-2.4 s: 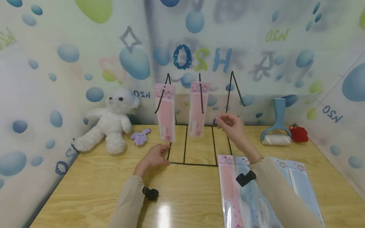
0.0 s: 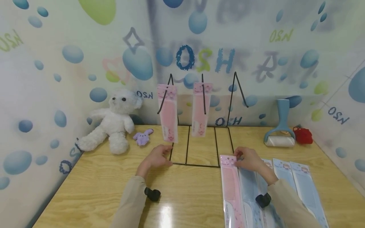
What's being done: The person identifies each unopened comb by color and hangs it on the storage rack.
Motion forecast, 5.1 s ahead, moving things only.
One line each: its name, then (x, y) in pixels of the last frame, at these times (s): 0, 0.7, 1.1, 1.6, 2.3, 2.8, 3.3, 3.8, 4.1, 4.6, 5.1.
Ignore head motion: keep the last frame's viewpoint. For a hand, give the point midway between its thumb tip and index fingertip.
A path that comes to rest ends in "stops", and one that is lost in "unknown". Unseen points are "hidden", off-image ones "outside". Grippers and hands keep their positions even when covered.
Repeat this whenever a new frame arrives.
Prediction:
pink packaged comb: (232, 193) (230, 189) (225, 187) (222, 187) (213, 161) (211, 153) (206, 142) (203, 138) (203, 136) (201, 129) (200, 123)
right hand: (232, 161) (228, 154) (223, 149) (220, 150) (222, 136) (218, 126) (215, 122) (212, 115) (210, 112) (209, 105) (208, 97)

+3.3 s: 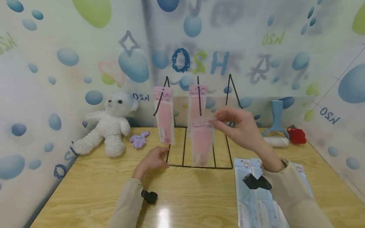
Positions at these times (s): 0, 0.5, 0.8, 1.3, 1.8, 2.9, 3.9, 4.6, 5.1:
pink packaged comb: (202, 142) (199, 139) (199, 137) (197, 130) (196, 124) (194, 114) stops
right hand: (210, 123) (207, 116) (205, 114) (205, 107) (203, 99) (204, 93) (219, 135) (241, 152) (244, 157)

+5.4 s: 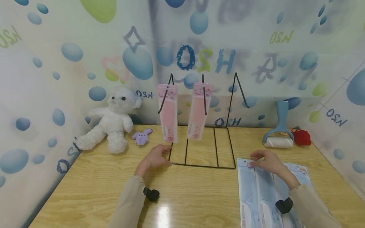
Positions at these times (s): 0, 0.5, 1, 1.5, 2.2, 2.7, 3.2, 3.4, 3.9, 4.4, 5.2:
blue packaged comb: (248, 194) (248, 194) (247, 193) (247, 190) (244, 190) (244, 182) (242, 155) (245, 146) (242, 136) (241, 136) (237, 128)
right hand: (248, 161) (247, 164) (247, 164) (246, 157) (243, 152) (253, 144) (259, 134) (261, 128) (259, 112) (254, 110) (251, 104)

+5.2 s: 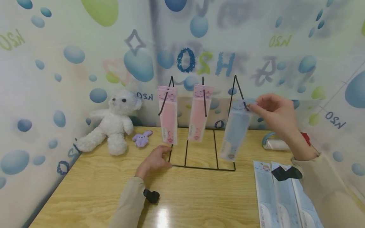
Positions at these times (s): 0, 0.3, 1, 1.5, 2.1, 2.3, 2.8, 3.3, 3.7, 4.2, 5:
blue packaged comb: (237, 130) (232, 124) (233, 113) (227, 109) stops
right hand: (250, 105) (248, 101) (244, 90) (242, 86) (249, 84) (256, 88) (259, 129) (257, 155) (263, 161) (263, 166) (260, 169)

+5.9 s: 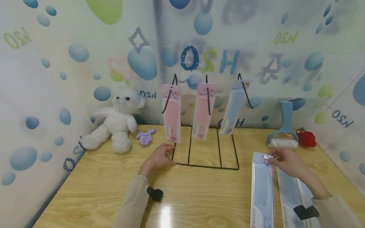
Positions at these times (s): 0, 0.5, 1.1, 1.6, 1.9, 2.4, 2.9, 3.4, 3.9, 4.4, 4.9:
blue packaged comb: (262, 191) (260, 187) (257, 178) (250, 148) (252, 144) (246, 133) (244, 134) (238, 121) (237, 115) (235, 110) (233, 108)
right hand: (264, 160) (265, 151) (268, 141) (267, 132) (267, 121) (261, 111) (255, 106) (251, 98) (248, 90) (247, 85) (248, 85)

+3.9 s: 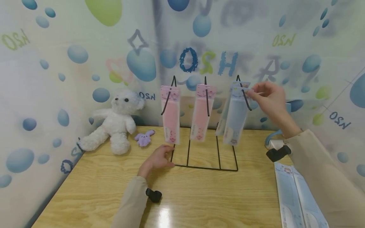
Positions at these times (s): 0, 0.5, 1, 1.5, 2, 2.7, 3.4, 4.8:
blue packaged comb: (236, 116) (234, 111) stops
right hand: (247, 91) (245, 86) (246, 87) (257, 90) (268, 122) (276, 159) (282, 168) (280, 168)

